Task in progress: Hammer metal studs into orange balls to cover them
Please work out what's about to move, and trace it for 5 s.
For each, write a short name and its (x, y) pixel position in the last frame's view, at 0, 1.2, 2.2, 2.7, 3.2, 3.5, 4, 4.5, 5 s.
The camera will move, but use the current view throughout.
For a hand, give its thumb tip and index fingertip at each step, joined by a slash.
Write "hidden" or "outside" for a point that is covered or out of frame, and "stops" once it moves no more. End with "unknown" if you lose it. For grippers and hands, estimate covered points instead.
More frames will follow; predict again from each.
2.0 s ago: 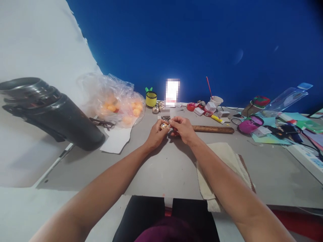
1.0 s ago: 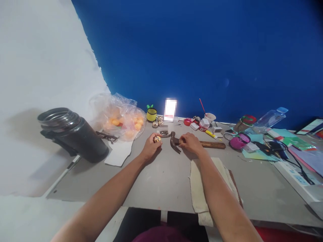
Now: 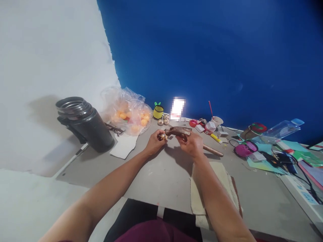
claw hammer with wooden handle: (193, 141) (194, 143) (192, 143) (191, 144) (192, 142) (192, 143) (192, 144) (194, 142) (210, 144)
right hand: (177, 136)/(179, 135) (178, 136)/(181, 134) (177, 136)/(180, 136) (176, 138)/(178, 136) (178, 136)/(180, 134) (178, 136)/(180, 134) (178, 136)/(180, 134) (180, 136)/(182, 136) (191, 138)/(191, 136)

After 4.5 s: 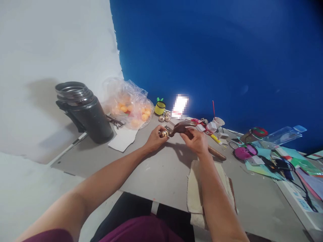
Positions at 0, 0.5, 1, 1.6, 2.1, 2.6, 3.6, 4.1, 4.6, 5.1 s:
claw hammer with wooden handle: (195, 141) (211, 144) (206, 147) stops
left hand: (168, 138)/(166, 133) (168, 140)/(167, 135) (168, 141)/(168, 135) (167, 138)/(167, 135) (169, 136)/(168, 138) (166, 134)/(166, 134) (168, 136)/(167, 138) stops
right hand: (181, 133)/(183, 133) (192, 137)/(192, 134) (189, 136)/(188, 135) (175, 134)/(172, 130) (171, 136)/(170, 136) (169, 138)/(170, 139) (172, 136)/(170, 136) (172, 134)/(171, 135) (173, 135)/(170, 136) (173, 134)/(170, 133)

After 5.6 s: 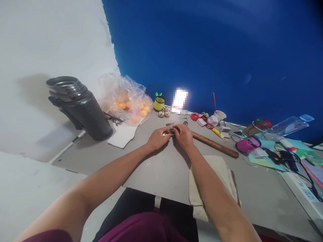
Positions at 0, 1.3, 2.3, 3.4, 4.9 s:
left hand: (170, 134)/(170, 136) (172, 134)/(172, 135) (168, 132)/(166, 133) (168, 133)/(167, 134) (169, 127)/(166, 132)
right hand: (175, 128)/(172, 128) (170, 128)/(169, 128) (168, 131)/(166, 130) (168, 131)/(167, 132) (167, 134)/(167, 134)

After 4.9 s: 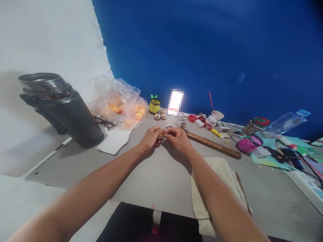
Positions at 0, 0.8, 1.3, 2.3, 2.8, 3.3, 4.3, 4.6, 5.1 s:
left hand: (166, 128)/(162, 134) (167, 130)/(162, 135) (164, 130)/(165, 132) (163, 128)/(164, 127) (160, 126)/(164, 125) (168, 130)/(167, 130) (169, 141)/(166, 136) (171, 142)/(167, 137) (168, 142)/(166, 138)
right hand: (164, 136)/(164, 136) (164, 137)/(163, 138) (163, 137)/(164, 138) (166, 133)/(167, 132) (167, 132)/(169, 131) (167, 132)/(169, 132) (165, 137)/(167, 137) (165, 138)/(167, 138) (165, 139)/(167, 140)

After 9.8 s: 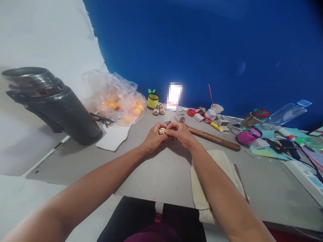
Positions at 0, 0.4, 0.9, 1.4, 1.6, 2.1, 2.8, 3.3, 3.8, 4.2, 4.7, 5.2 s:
orange ball with metal studs: (162, 131) (162, 131) (162, 133) (160, 135) (160, 135) (160, 135) (163, 135) (166, 135) (168, 137) (169, 137) (169, 134) (164, 132)
left hand: (169, 137)/(167, 130) (169, 137)/(167, 130) (166, 134)/(166, 130) (164, 134)/(163, 134) (165, 133)/(162, 133) (166, 131)/(162, 133) (169, 134)/(170, 130) (172, 139)/(174, 127) (172, 139)/(176, 129) (172, 139)/(177, 132) (172, 138)/(176, 132) (167, 134)/(169, 129)
right hand: (164, 132)/(168, 132) (165, 131)/(169, 132) (174, 120)/(177, 123) (181, 125)/(182, 127) (179, 125)/(181, 128) (186, 127)/(182, 125) (184, 129)/(186, 127) stops

